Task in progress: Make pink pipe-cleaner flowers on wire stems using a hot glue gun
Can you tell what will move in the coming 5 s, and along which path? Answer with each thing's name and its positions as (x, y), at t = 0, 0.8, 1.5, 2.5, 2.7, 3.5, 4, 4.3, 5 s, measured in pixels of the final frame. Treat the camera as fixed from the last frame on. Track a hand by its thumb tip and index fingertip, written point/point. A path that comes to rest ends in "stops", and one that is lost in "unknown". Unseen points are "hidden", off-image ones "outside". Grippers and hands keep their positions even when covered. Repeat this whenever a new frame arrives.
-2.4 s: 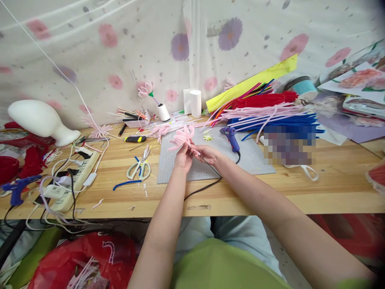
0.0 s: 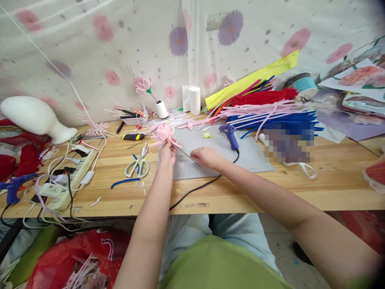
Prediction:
pink pipe-cleaner flower on wire stem: (164, 136) (176, 139) (181, 132) (175, 145) (173, 143) (178, 145) (181, 142) (183, 140) (186, 140)
left hand: (169, 138)/(171, 138) (179, 142)/(181, 142) (184, 137)/(189, 138) (170, 150)/(171, 148) (173, 149)/(172, 147) (178, 149)/(173, 140) (182, 140)/(170, 135) (183, 139)/(171, 135) (186, 138)/(175, 137)
right hand: (193, 156)/(193, 159) (185, 149)/(185, 151) (188, 146)/(187, 150) (180, 137)/(177, 137) (181, 137)/(179, 134) (184, 145)/(187, 134) (183, 142)/(188, 131) (184, 139)/(191, 130) (187, 138)/(196, 129)

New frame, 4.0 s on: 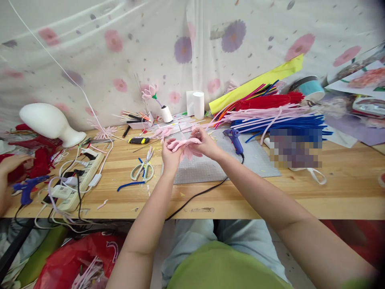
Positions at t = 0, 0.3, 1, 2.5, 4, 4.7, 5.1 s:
pink pipe-cleaner flower on wire stem: (185, 146) (187, 144) (190, 144) (191, 145) (197, 152) (194, 150) (192, 148)
left hand: (186, 144)/(175, 139) (188, 142)/(176, 139) (190, 142)/(179, 141) (186, 144)/(175, 141) (193, 143)/(191, 141) (194, 143)/(188, 138) (191, 140)/(188, 138)
right hand: (187, 145)/(193, 135) (188, 143)/(195, 134) (191, 142)/(200, 133) (195, 147)/(197, 138) (196, 141)/(196, 134) stops

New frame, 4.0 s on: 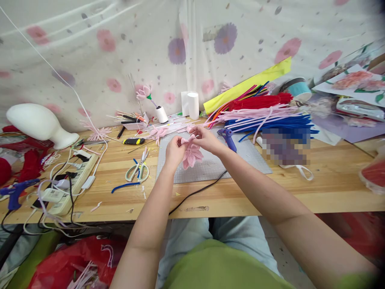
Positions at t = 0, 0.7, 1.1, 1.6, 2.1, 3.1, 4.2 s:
pink pipe-cleaner flower on wire stem: (191, 152) (189, 150) (187, 148) (186, 147) (186, 147) (178, 146) (171, 145)
left hand: (188, 143)/(185, 141) (189, 143)/(182, 138) (186, 140)/(182, 138) (185, 143)/(180, 139) (183, 145)/(176, 141) (178, 144)/(175, 144) (172, 145)/(166, 141)
right hand: (190, 141)/(190, 134) (190, 146)/(190, 137) (189, 144)/(188, 132) (189, 142)/(188, 130) (188, 143)/(187, 129) (186, 145)/(185, 136) (176, 149)/(177, 139)

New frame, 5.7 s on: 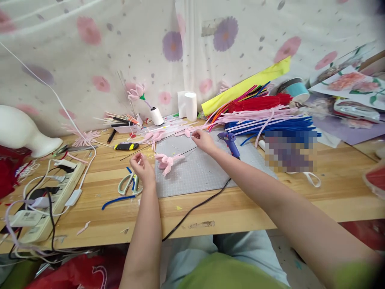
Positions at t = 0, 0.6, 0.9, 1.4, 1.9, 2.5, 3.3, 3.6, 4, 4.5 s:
pink pipe-cleaner petal: (153, 138) (155, 137) (153, 132) (190, 151) (199, 162) (197, 158) (191, 160) stops
blue hot glue gun: (230, 141) (230, 141) (230, 141) (230, 141) (230, 141) (230, 141) (222, 151) stops
left hand: (143, 155)/(140, 155) (157, 143)/(153, 140) (152, 135)/(150, 134) (195, 150)/(188, 150) (195, 156)/(204, 158) (201, 159)/(199, 156) (194, 158)/(192, 157) stops
right hand: (193, 138)/(192, 137) (184, 144)/(182, 143) (192, 148)/(191, 147) (190, 156)/(187, 154) (208, 159)/(207, 160) (237, 142)/(239, 147) (218, 156)/(220, 162) stops

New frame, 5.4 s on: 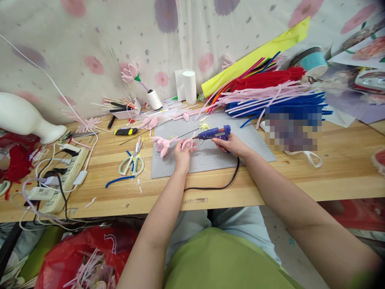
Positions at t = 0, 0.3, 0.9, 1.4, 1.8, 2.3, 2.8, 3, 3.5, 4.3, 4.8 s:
blue hot glue gun: (217, 133) (217, 132) (215, 134) (215, 133) (216, 132) (218, 131) (216, 132) (216, 133) (217, 131) (216, 133) (235, 122)
right hand: (210, 139)/(219, 146) (211, 138)/(220, 144) (209, 140)/(218, 146) (208, 139)/(218, 144) (209, 138)/(218, 144) (210, 138)/(219, 143) (209, 139)/(219, 144) (209, 139)/(219, 145) (210, 138)/(220, 143) (209, 140)/(219, 145) (226, 125)/(231, 130)

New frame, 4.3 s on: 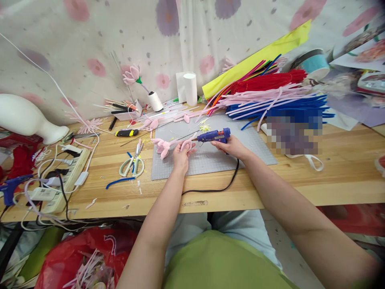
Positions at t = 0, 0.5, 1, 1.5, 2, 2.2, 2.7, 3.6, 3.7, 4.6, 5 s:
pink pipe-cleaner flower on wire stem: (163, 147) (163, 147) (163, 147) (163, 147) (165, 147) (166, 149) (168, 152) (173, 150) (174, 149) (175, 155) (175, 154)
pink pipe-cleaner petal: (186, 145) (191, 142) (197, 132) (199, 127) (200, 132) (200, 131) (190, 135) (184, 143) stops
blue hot glue gun: (217, 136) (235, 125) (228, 127) (230, 130) stops
left hand: (190, 142)/(187, 142) (194, 142)/(190, 140) (199, 131)/(194, 132) (189, 137)/(183, 129) (164, 151)/(163, 139) (162, 148)/(159, 136) (160, 154)/(162, 152) (167, 153)/(166, 146) (168, 152)/(167, 144) (172, 154)/(161, 138) (171, 154)/(164, 140)
right hand: (209, 143)/(220, 147) (226, 128)/(231, 133) (220, 130)/(225, 123) (199, 124)/(203, 127) (197, 132)/(202, 130) (199, 132)/(203, 130) (188, 136)/(193, 135) (182, 146)/(181, 144) (180, 147)/(179, 143) (183, 143)/(185, 140) (184, 145)/(180, 142)

